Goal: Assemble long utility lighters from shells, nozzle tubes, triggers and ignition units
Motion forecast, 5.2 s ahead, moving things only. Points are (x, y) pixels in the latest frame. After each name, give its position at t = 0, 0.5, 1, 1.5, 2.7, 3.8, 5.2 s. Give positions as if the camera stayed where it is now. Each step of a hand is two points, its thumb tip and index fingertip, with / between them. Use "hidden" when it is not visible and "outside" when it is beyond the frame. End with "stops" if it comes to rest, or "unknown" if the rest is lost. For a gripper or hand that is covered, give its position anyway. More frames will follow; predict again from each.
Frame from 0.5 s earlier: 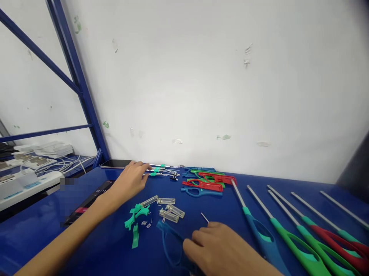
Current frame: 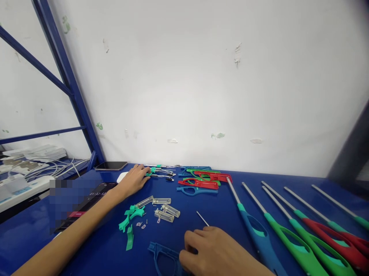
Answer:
blue lighter shell half: (175, 261) (177, 262) (182, 267) (182, 270) (183, 271) (184, 266) (185, 265)
metal nozzle tube with green collar and wires: (151, 174) (154, 174) (146, 200) (134, 257) (133, 257) (136, 255) (129, 254)
right hand: (182, 272)/(186, 263) outside/(190, 271) outside outside/(177, 249) outside/(177, 256) outside/(179, 254) (177, 215)/(173, 213)

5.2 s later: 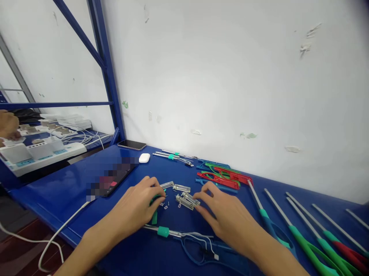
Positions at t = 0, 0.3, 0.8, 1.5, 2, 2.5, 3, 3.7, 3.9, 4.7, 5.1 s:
clear plastic gas tank: (186, 202) (186, 203) (202, 194) (200, 209) (198, 208) (193, 211) (193, 216) (233, 195) (228, 202) (224, 205) (226, 229)
small white valve lever: hidden hidden hidden (182, 193) (188, 202) (189, 211) (190, 216) (226, 190) (221, 196) (217, 201) (222, 230)
left hand: (162, 195)/(164, 200) (169, 202)/(172, 208) (176, 205)/(177, 208) (180, 195)/(183, 198) (188, 200)/(188, 204) (191, 200)/(173, 209) (195, 208)/(167, 218) (203, 243)/(215, 233) (205, 247)/(214, 242) (208, 246)/(211, 254) (202, 231)/(210, 236)
right hand: (200, 204)/(194, 201) (189, 203)/(189, 200) (206, 197)/(207, 196) (199, 210)/(196, 212) (198, 211)/(192, 211) (212, 210)/(192, 204) (217, 216)/(193, 206) (230, 198)/(225, 192) (228, 204)/(221, 196) (226, 209)/(217, 203) (226, 221)/(234, 242)

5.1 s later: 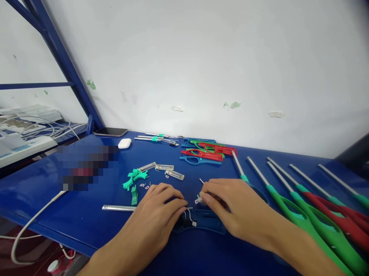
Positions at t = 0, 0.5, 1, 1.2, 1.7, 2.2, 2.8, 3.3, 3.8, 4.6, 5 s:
blue lighter shell half: (198, 221) (198, 221) (198, 221) (198, 221) (198, 221) (198, 221) (198, 221) (198, 221) (190, 219) stops
clear plastic gas tank: (204, 199) (203, 204) (202, 204) (203, 203) (203, 202) (201, 202) (199, 196) (200, 196) (197, 194) stops
green plastic trigger: (134, 195) (134, 195) (134, 195) (134, 195) (134, 195) (134, 195) (132, 192) (131, 190) (166, 211) (167, 224) (170, 215)
small white valve lever: (197, 201) (196, 207) (195, 206) (194, 205) (193, 203) (192, 203) (188, 197) stops
left hand: (181, 205)/(190, 208) (183, 205)/(190, 212) (183, 205)/(191, 213) (183, 204)/(191, 210) (183, 203)/(190, 209) (183, 202)/(190, 208) (165, 187)/(171, 186) (137, 185)/(140, 186) (168, 207)/(177, 210) (165, 233)/(184, 225) (166, 218)/(179, 209)
right hand: (203, 192)/(211, 209) (203, 201)/(205, 215) (202, 200)/(201, 213) (201, 201)/(200, 212) (200, 201)/(197, 209) (199, 203)/(193, 209) (195, 196)/(190, 201) (194, 199)/(192, 200) (190, 222)/(195, 225) stops

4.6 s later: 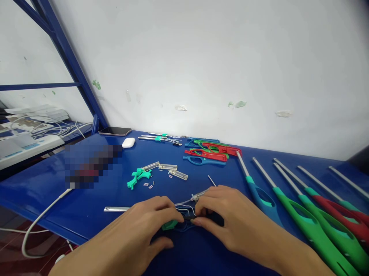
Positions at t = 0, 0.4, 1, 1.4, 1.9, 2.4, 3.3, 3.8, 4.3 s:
metal nozzle tube with green collar and wires: (120, 209) (120, 209) (120, 209) (113, 208) (113, 208) (115, 208) (121, 203) (117, 207) (117, 210)
green plastic trigger: (170, 224) (174, 215) (176, 220) (178, 217) (180, 214) (184, 217) stops
left hand: (169, 232)/(188, 226) (169, 218)/(182, 209) (161, 217)/(183, 220) (155, 214)/(173, 219) (159, 210)/(173, 217) (165, 211)/(177, 220) (162, 206)/(181, 216) (170, 218)/(181, 224) (174, 218)/(181, 224)
right hand: (194, 219)/(197, 224) (194, 220)/(196, 224) (195, 220)/(195, 224) (194, 220)/(196, 224) (195, 219)/(197, 223) (193, 218)/(195, 224) (195, 229)/(202, 230) (192, 226)/(196, 224) (194, 218)/(196, 229)

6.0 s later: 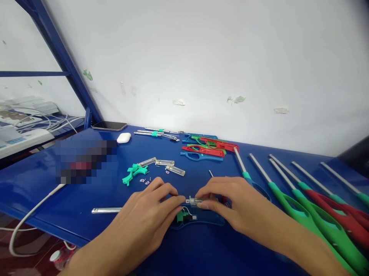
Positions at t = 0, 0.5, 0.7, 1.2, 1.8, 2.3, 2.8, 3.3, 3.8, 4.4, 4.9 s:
blue lighter shell half: (197, 217) (199, 218) (199, 218) (202, 221) stops
metal nozzle tube with green collar and wires: (111, 210) (118, 208) (118, 208) (121, 208) (121, 208) (121, 208) (122, 208) (121, 208) (122, 208) stops
clear plastic gas tank: (198, 202) (202, 203) (202, 204) (207, 207) (207, 210) (209, 210) (208, 211) (206, 209) (205, 209) (209, 207) (210, 210)
small white valve lever: (188, 202) (192, 204) (192, 203) (196, 207) (197, 209) (197, 209) (197, 210) (196, 209) (194, 208) (198, 208) (198, 210)
left hand: (178, 206)/(188, 208) (182, 207)/(191, 210) (183, 208)/(192, 209) (185, 209)/(192, 214) (184, 210)/(192, 217) (183, 212)/(190, 218) (182, 212)/(190, 216) (181, 212)/(192, 214) (193, 213)/(192, 211) (190, 215)/(193, 215) (189, 214)/(194, 217)
right hand: (199, 201)/(196, 205) (202, 199)/(197, 208) (202, 199)/(197, 208) (205, 205)/(199, 212) (205, 209)/(199, 213) (205, 215)/(207, 220) (206, 214)/(202, 218) (209, 206)/(203, 216) (208, 204)/(203, 216) (209, 206)/(202, 210) (210, 211)/(201, 214)

